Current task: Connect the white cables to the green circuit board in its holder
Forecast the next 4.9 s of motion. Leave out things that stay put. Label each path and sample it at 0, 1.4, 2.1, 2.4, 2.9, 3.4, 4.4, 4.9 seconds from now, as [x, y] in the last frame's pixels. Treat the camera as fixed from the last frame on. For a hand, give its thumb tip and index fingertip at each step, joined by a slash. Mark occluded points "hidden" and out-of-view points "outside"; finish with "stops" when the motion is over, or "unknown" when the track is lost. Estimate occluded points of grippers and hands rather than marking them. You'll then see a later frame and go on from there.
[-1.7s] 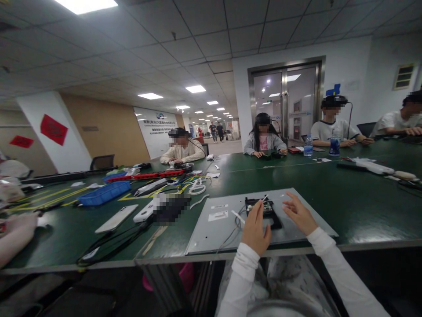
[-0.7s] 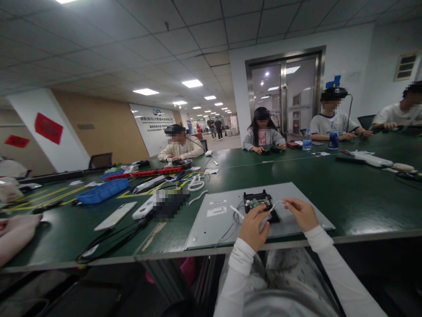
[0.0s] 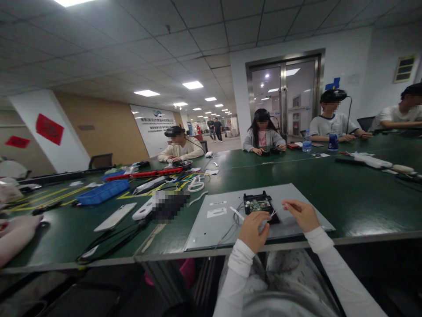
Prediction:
left hand: [267, 226]/[273, 221] [265, 223]/[268, 212] [266, 226]/[269, 220] [265, 225]/[268, 218] [265, 225]/[267, 219] [265, 225]/[268, 220] [265, 226]/[268, 215] [266, 227]/[268, 217]
right hand: [287, 205]/[284, 202] [280, 214]/[275, 207] [280, 212]/[276, 207] [281, 212]/[276, 208] [282, 213]/[276, 210] [280, 217]/[273, 213] [283, 217]/[274, 213] [283, 217]/[275, 216]

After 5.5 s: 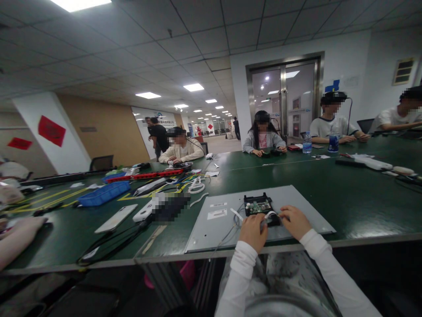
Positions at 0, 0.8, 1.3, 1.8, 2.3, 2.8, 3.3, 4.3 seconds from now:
wavy white ribbon cable: [199, 200] [199, 200] [199, 200] [199, 200] [199, 200] [199, 199] [239, 179] [251, 195]
left hand: [264, 226]/[267, 218] [263, 225]/[265, 219] [263, 225]/[265, 220] [259, 226]/[264, 218] [195, 207]/[194, 204] [194, 209]/[193, 209] [226, 188]/[228, 186] [239, 199]/[241, 198]
right hand: [285, 218]/[278, 217] [286, 218]/[280, 215] [286, 217]/[280, 217] [285, 218]/[278, 214] [283, 219]/[277, 215] [284, 218]/[277, 214] [265, 192]/[260, 187] [264, 192]/[261, 192]

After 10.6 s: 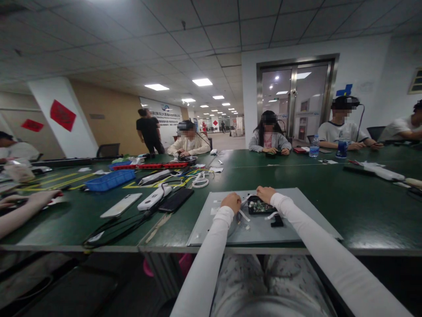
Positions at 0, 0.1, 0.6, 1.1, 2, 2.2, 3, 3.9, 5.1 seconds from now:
left hand: [238, 201]/[241, 204] [239, 201]/[241, 204] [238, 202]/[241, 204] [238, 202]/[244, 202] [239, 201]/[242, 204] [240, 201]/[243, 202] [247, 210]/[244, 199] [248, 222]/[245, 196] [238, 202]/[243, 200]
right hand: [258, 193]/[257, 193] [259, 193]/[258, 193] [260, 192]/[259, 193] [273, 190]/[268, 189] [287, 188]/[282, 191] [287, 188]/[283, 191] [286, 189]/[282, 192] stops

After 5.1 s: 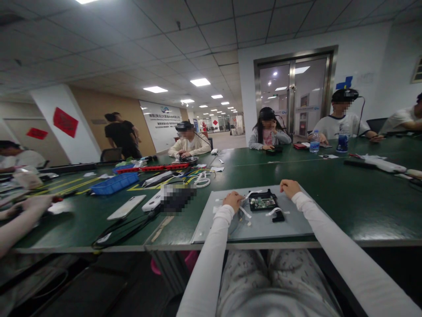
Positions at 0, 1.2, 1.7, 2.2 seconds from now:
right hand: [285, 187]/[281, 191] [278, 196]/[275, 192] [284, 210]/[282, 198] [297, 238]/[284, 209]

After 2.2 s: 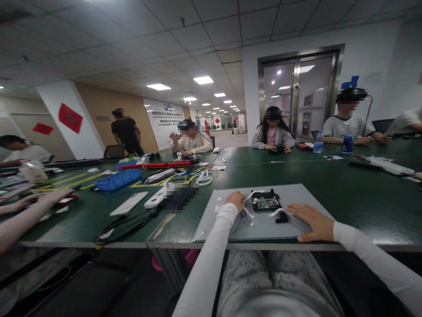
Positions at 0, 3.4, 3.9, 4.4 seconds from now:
white ribbon cable with black end piece: [277, 210] [340, 189] [343, 186] [284, 186]
wavy white ribbon cable: [255, 191] [322, 174] [323, 162] [258, 173]
green circuit board in black holder: [266, 202] [337, 182] [342, 173] [277, 175]
flat grey metal panel: [266, 214] [360, 195] stops
left hand: [243, 202]/[246, 199] [228, 191]/[230, 190] [228, 192]/[230, 190] [242, 184]/[242, 182]
right hand: [301, 240]/[288, 209] [346, 180]/[349, 177] [352, 178]/[353, 173] [288, 178]/[286, 173]

